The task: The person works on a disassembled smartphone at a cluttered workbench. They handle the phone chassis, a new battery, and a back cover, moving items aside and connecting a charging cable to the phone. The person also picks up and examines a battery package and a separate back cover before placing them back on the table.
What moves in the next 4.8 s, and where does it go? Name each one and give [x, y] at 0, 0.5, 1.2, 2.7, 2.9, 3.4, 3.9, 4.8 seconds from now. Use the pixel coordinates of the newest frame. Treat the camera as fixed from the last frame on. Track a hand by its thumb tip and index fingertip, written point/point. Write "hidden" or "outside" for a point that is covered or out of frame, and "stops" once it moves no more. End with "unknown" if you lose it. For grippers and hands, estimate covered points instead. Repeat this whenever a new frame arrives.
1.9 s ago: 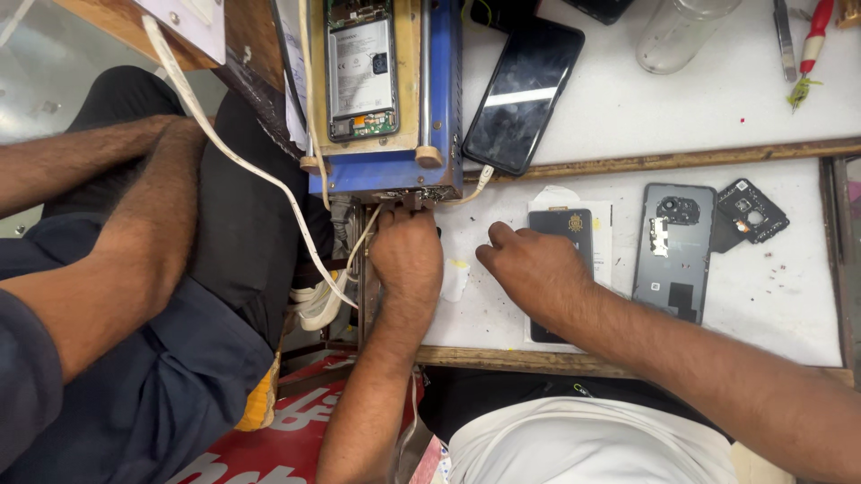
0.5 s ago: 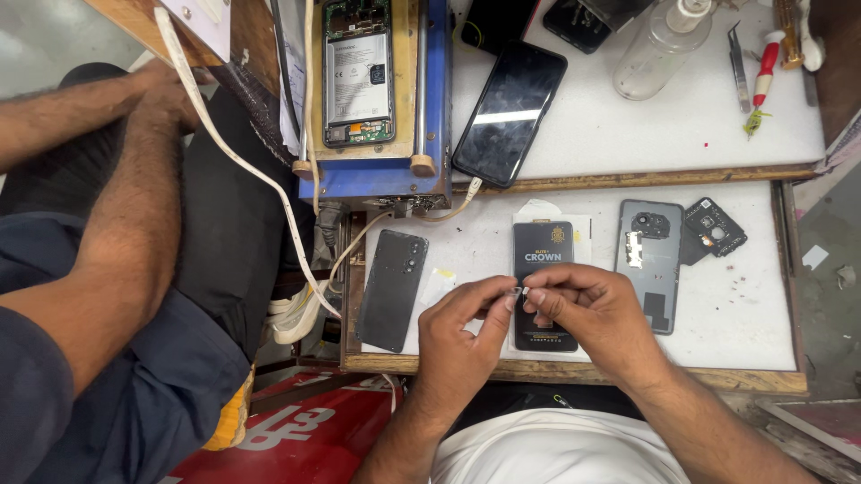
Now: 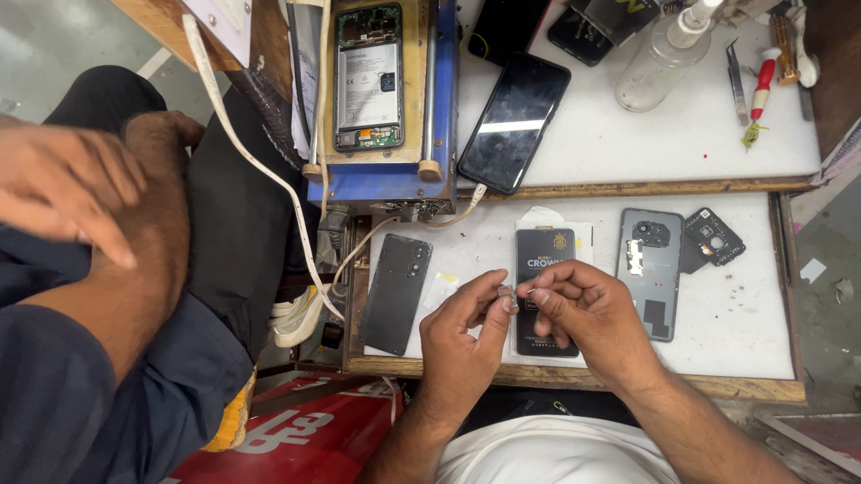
black phone with Crown screen protector: [546, 282] [546, 282] [546, 282] [533, 291] [538, 278] [552, 255] [566, 293] [552, 300]
small SIM tray: [510, 301] [523, 293] [514, 304] [520, 301] [458, 292] [505, 330] [483, 285] hidden
left hand: [507, 300]/[503, 273] [520, 302]/[520, 282] [505, 306]/[508, 299] [516, 298]/[518, 299] [449, 282]/[454, 281] [506, 334]/[508, 324] [489, 285]/[495, 272] [486, 307]/[495, 290]
right hand: [542, 297]/[535, 290] [532, 300]/[525, 289] [529, 313]/[526, 298] [540, 319]/[535, 280] [547, 298]/[529, 281] [560, 283]/[546, 264] [576, 330]/[561, 294] [564, 324]/[557, 290]

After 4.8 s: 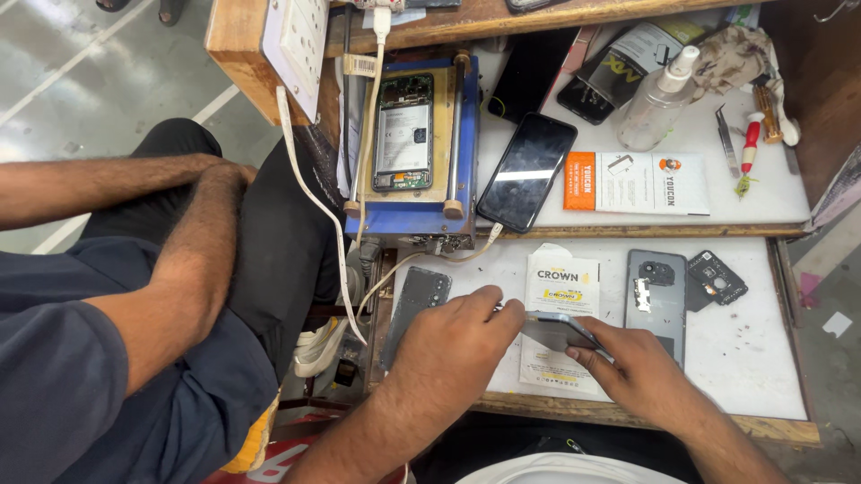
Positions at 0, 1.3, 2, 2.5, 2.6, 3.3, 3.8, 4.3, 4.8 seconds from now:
black phone with Crown screen protector: [561, 331] [429, 341] [420, 308] [445, 306] [463, 308] stops
white Crown packet: [561, 307] [561, 307] [546, 320] [491, 307] [490, 314] [437, 370] stops
opened phone chassis with battery: [404, 132] [404, 132] [404, 132] [404, 132] [404, 132] [404, 132] [404, 107] [579, 270] [581, 313]
left hand: [499, 331]/[507, 315] [409, 340]/[407, 312] [442, 347]/[406, 283] [449, 343]/[422, 288] [463, 345]/[438, 290] [470, 276]/[454, 234] [436, 148]/[407, 125] [537, 322]/[530, 306] [559, 361]/[548, 331]
right hand: [574, 355]/[567, 323] [552, 381]/[540, 365] [534, 415]/[521, 393] [470, 427]/[455, 407] [465, 431]/[452, 414] [551, 429]/[539, 413] [572, 403]/[558, 376] [618, 355]/[614, 304] [627, 391]/[629, 331]

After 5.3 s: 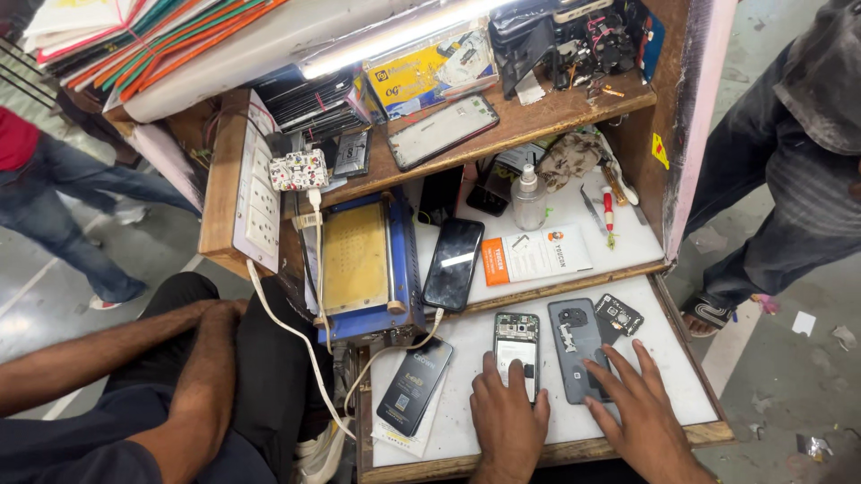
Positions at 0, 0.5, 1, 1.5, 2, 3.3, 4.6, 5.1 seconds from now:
opened phone chassis with battery: [517, 356] [514, 376] [514, 376] [514, 376] [514, 376] [514, 376] [519, 368] [521, 371]
orange and white Youcon package: [535, 254] [535, 254] [523, 280] [523, 303] [574, 312] [546, 241] stops
black Youcon replacement screen: hidden hidden hidden hidden [509, 353] [538, 405] [580, 371] [578, 372]
left hand: [545, 397]/[516, 362] [501, 411]/[485, 391] [502, 402]/[497, 387] [500, 345]/[509, 329] [502, 358]/[501, 343] [487, 415]/[475, 402] [515, 364]/[526, 339] [522, 353]/[531, 338]
right hand: [589, 401]/[585, 356] [524, 299]/[495, 251] [521, 308]/[484, 267] [517, 295]/[545, 229] [600, 305]/[615, 241] [576, 389]/[559, 373] [583, 411]/[576, 385] [581, 412]/[575, 385]

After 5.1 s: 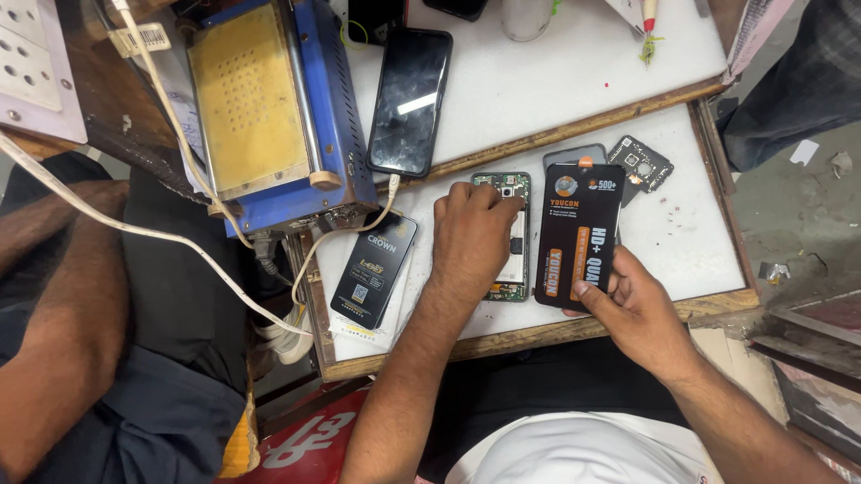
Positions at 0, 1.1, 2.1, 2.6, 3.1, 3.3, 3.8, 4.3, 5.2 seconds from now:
black Youcon replacement screen: [577, 237] [550, 237] [555, 237] stops
left hand: [507, 218]/[520, 198] [501, 307]/[513, 280] [491, 316]/[499, 290] [504, 322]/[517, 296] [507, 322]/[517, 297] [508, 322]/[518, 297] [508, 322]/[518, 295] [508, 316]/[520, 301] [505, 242]/[509, 220]
right hand: [579, 284]/[572, 252] [540, 272]/[545, 239] [552, 278]/[556, 262] [559, 281]/[565, 268] [559, 283]/[564, 270] [560, 281]/[566, 270] [561, 280]/[563, 266] [567, 284]/[576, 240] [588, 300]/[601, 239]

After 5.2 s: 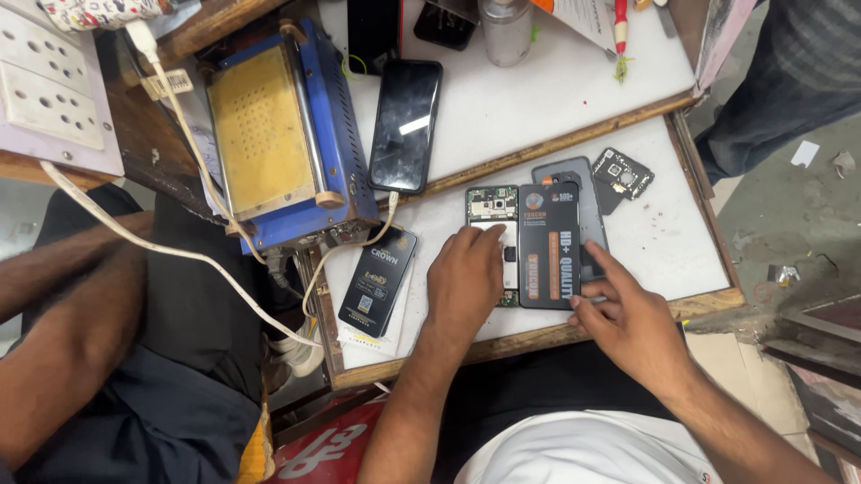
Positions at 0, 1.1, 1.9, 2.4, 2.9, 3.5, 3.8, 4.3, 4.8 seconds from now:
orange and white Youcon package: [581, 19] [581, 19] [581, 19] [581, 19] [581, 19] [581, 19] [581, 19] [520, 279] [677, 331]
left hand: [499, 250]/[502, 230] [505, 204]/[507, 202] [485, 236]/[505, 211] [490, 236]/[510, 208] [491, 229]/[500, 204] [509, 207]/[512, 178] [599, 76]/outside [493, 255]/[488, 244] [594, 306]/[560, 256]
right hand: [580, 303]/[591, 245] [658, 290]/[641, 271] [633, 235]/[630, 244] [622, 234]/[621, 241] [617, 242]/[618, 246] [620, 242]/[621, 243] [617, 231]/[620, 229] [653, 322]/[639, 307] [697, 330]/[689, 307]

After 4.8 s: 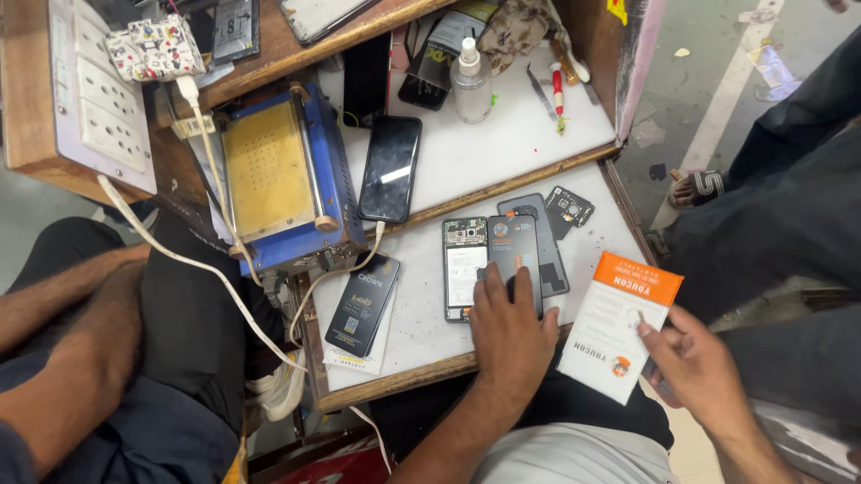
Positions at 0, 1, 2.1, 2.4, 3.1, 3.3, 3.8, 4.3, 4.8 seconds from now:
orange and white Youcon package: [619, 325] [541, 231] stops
white charging cable: [379, 233] [379, 233] [379, 233] [379, 233] [379, 233] [379, 233] [364, 259] [384, 227] [347, 315]
left hand: [554, 314]/[522, 271] [528, 305]/[495, 268] [429, 252]/[451, 238] [432, 257]/[452, 239] [432, 264]/[451, 248] [435, 269]/[446, 257] [404, 230]/[381, 218] [396, 220]/[380, 229] [354, 318]/[338, 310]
right hand: [641, 333]/[634, 317] [588, 261]/[595, 237] [583, 271]/[572, 257] [587, 273]/[576, 260] [568, 284]/[545, 264] [558, 284]/[542, 258] [503, 323]/[497, 267] [504, 318]/[499, 264] [420, 317]/[461, 325]

